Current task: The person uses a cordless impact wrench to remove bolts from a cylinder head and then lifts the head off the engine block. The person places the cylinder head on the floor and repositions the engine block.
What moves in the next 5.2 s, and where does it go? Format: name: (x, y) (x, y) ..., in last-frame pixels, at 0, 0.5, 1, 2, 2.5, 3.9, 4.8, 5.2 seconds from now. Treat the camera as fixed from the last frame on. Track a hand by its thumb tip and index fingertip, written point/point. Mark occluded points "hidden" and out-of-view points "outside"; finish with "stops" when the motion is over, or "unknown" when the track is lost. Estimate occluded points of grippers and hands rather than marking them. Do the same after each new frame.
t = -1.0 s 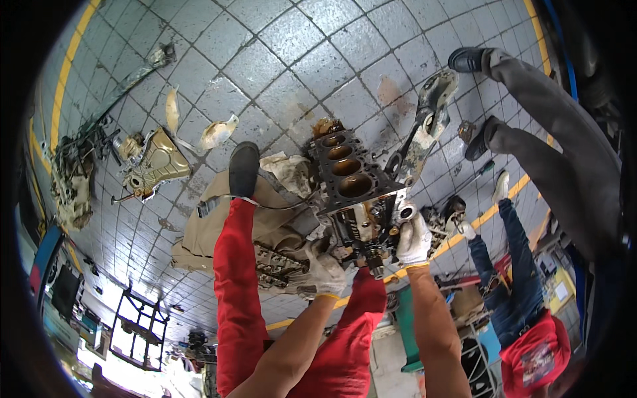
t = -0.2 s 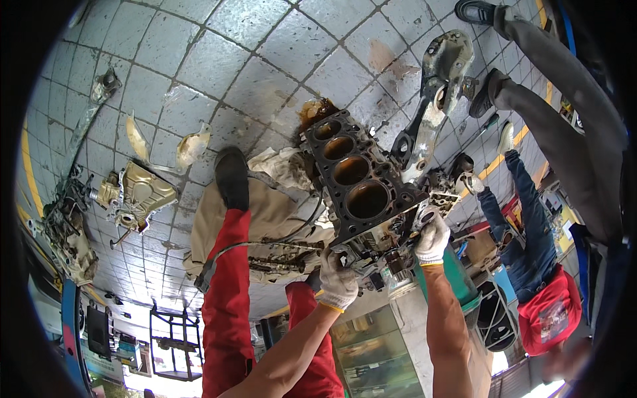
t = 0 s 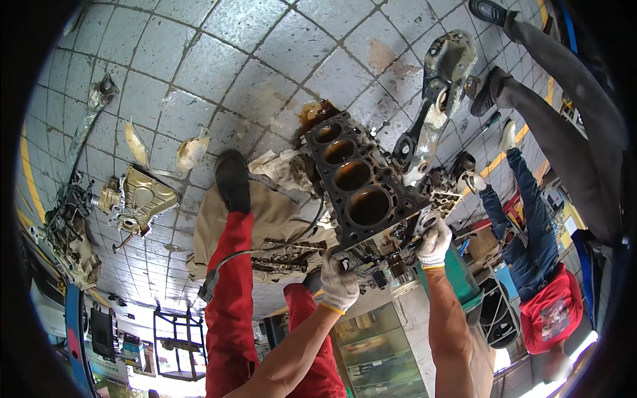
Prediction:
four-cylinder engine block: (364, 189) (369, 187) (353, 196) (353, 196) (349, 197) (345, 204) (368, 185) (393, 170)
left hand: (348, 272)/(337, 251) (357, 247)/(343, 229) (352, 263)/(343, 250) (369, 262)/(343, 250) (379, 253)/(355, 251) (406, 255)/(384, 246) (388, 268)/(369, 247) (385, 253)/(357, 234)
right hand: (430, 226)/(422, 219) (433, 226)/(429, 223) (422, 227)/(425, 225) (419, 229)/(427, 219) (407, 229)/(434, 216) (389, 236)/(421, 220) (469, 199)/(466, 187) (484, 192)/(486, 178)

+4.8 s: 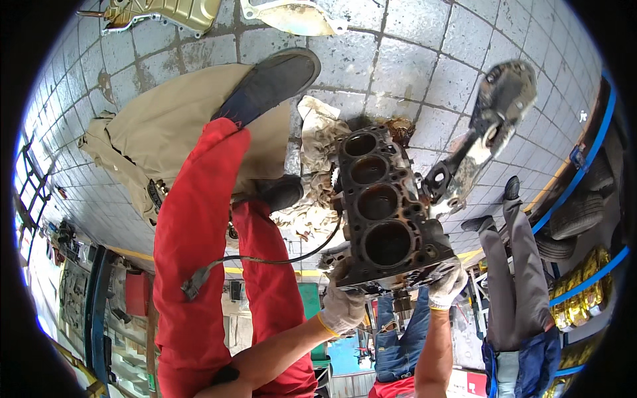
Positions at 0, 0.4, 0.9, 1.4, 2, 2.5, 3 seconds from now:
four-cylinder engine block: (384, 211) (405, 214) (407, 221) (418, 228) (414, 221) (415, 219) (409, 221)
left hand: (366, 296)/(346, 264) (400, 279)/(391, 246) (388, 264)/(386, 229) (386, 269)/(382, 231) (385, 273)/(369, 229) (387, 275)/(376, 233) (397, 269)/(383, 217)
right hand: (444, 273)/(455, 262) (436, 277)/(438, 268) (426, 278)/(425, 270) (362, 325)/(381, 311) (402, 307)/(397, 301) (408, 309)/(408, 300) (402, 278)/(408, 268)

